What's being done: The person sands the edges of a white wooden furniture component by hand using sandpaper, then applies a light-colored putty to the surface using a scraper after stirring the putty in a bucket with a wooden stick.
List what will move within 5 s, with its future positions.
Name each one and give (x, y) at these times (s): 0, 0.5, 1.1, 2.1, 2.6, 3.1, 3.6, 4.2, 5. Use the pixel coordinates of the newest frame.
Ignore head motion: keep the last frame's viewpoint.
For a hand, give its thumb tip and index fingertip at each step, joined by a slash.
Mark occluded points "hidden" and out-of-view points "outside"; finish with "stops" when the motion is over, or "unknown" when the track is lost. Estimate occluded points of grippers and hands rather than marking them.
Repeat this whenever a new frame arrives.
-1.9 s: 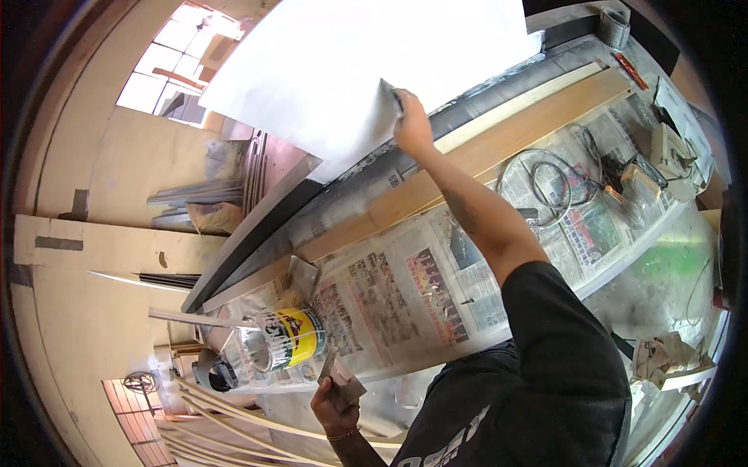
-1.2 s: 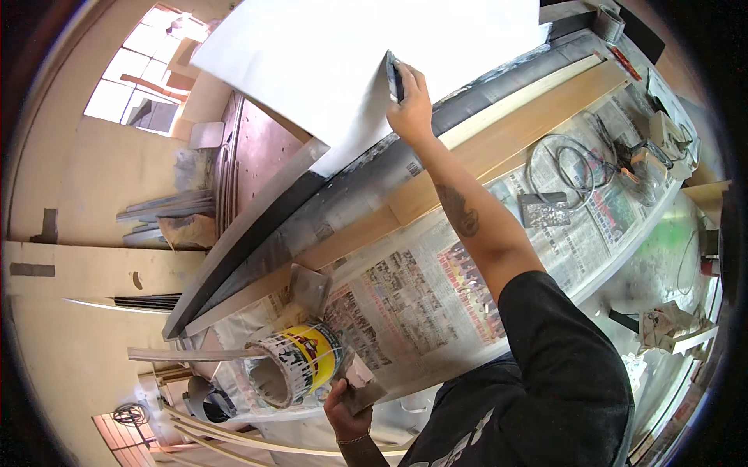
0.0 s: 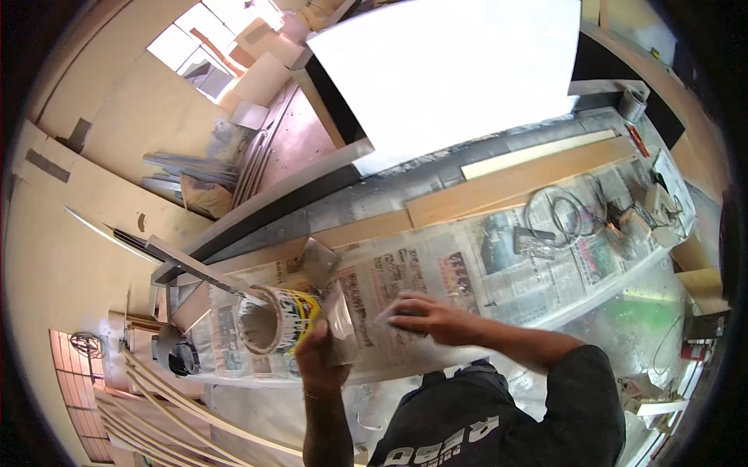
dark steel putty scraper: (390, 312) (462, 277) (462, 98) (381, 115) (378, 155) (347, 162) (441, 303) (511, 194) (486, 119)
brownish metal putty scraper: (339, 325) (352, 308) (340, 373) (326, 358) (313, 373) (321, 363) (358, 317) (429, 343) (348, 363)
left hand: (322, 318)/(333, 314) (333, 289)/(341, 272) (323, 360)/(329, 346) (308, 351)/(314, 338) (297, 370)/(304, 357) (300, 360)/(309, 345) (329, 322)/(339, 304) (421, 362)/(432, 347) (333, 372)/(331, 359)
right hand: (418, 327)/(395, 320) (487, 271)/(455, 273) (465, 112)/(478, 89) (376, 128)/(392, 104) (385, 161)/(388, 137) (350, 170)/(343, 151) (439, 310)/(425, 294) (525, 198)/(516, 184) (484, 128)/(490, 109)

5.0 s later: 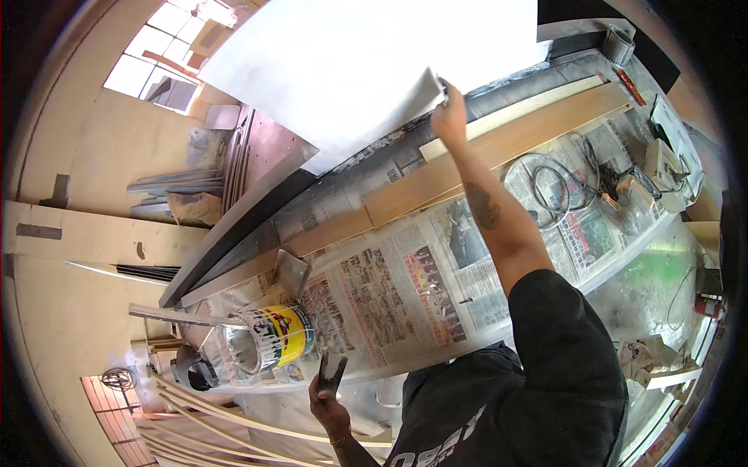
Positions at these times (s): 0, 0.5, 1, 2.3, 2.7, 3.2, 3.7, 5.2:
dark steel putty scraper: (438, 88) (408, 99) (348, 134) (469, 75) (395, 111) (332, 142) (275, 328) (418, 102)
brownish metal putty scraper: (331, 374) (327, 350) (323, 363) (293, 362) (298, 369) (292, 375) (304, 360) (317, 375)
left hand: (316, 386)/(316, 371) (311, 358)/(315, 346) (305, 372)/(313, 359) (272, 366)/(279, 349) (279, 367)/(286, 355) (276, 371)/(282, 360) (282, 361)/(290, 344) (310, 383)/(307, 369)
right hand: (438, 99)/(441, 75) (412, 113)/(409, 87) (346, 146)/(352, 122) (463, 92)/(467, 66) (393, 123)/(400, 97) (324, 155)/(338, 132) (314, 334)/(278, 333) (421, 114)/(430, 93)

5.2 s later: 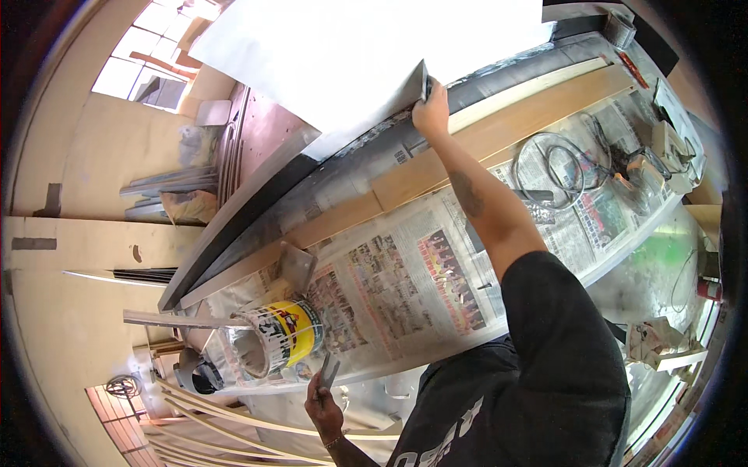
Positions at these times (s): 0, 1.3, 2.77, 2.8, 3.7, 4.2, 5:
dark steel putty scraper: (424, 82) (340, 136) (459, 241) (461, 216) (460, 65) (413, 91) (329, 152)
brownish metal putty scraper: (328, 374) (324, 364) (384, 309) (374, 314) (334, 369) (324, 355) (314, 364)
left hand: (322, 383)/(318, 368) (314, 377)/(317, 359) (373, 333)/(381, 323) (365, 336)/(374, 323) (331, 380)/(327, 362) (321, 371)/(318, 347) (308, 377)/(308, 360)
right hand: (428, 94)/(437, 72) (340, 148)/(346, 124) (458, 257)/(452, 238) (466, 221)/(464, 208) (458, 81)/(460, 56) (417, 104)/(419, 79) (329, 162)/(333, 137)

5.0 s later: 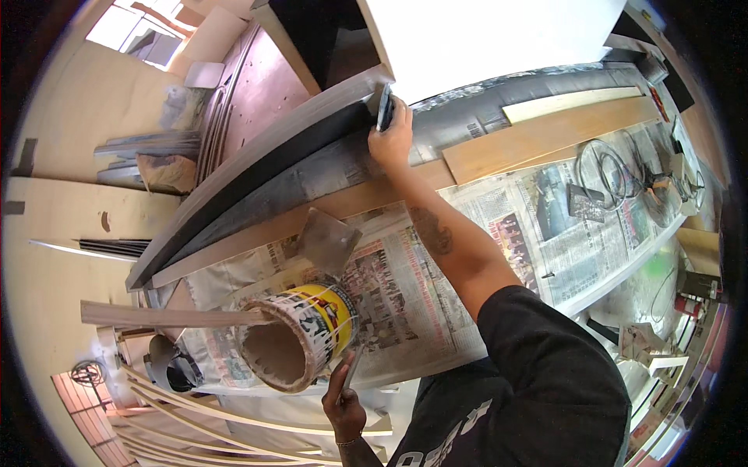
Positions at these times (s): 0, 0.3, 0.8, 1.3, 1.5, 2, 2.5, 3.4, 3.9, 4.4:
dark steel putty scraper: (385, 109) (360, 119) (469, 322) (546, 75) (515, 61) (523, 60) (458, 77) (456, 340) (550, 277) (565, 117)
brownish metal putty scraper: (352, 368) (356, 368) (412, 322) (390, 377) (381, 401) (385, 371) (364, 358) (407, 311) (469, 282) (428, 340)
left hand: (343, 384)/(345, 362) (345, 387)/(339, 366) (387, 321)/(406, 305) (366, 387)/(371, 366) (367, 410)/(367, 392) (367, 377)/(367, 362) (342, 359)/(343, 342) (391, 337)/(403, 314) (436, 323)/(435, 303) (419, 353)/(422, 335)
right hand: (381, 121)/(394, 93) (361, 134)/(362, 108) (475, 331)/(461, 332) (540, 80)/(545, 58) (513, 74)/(522, 55) (520, 73)/(526, 52) (453, 93)/(470, 69) (481, 340)/(468, 352) (583, 264)/(560, 255) (563, 125)/(554, 122)

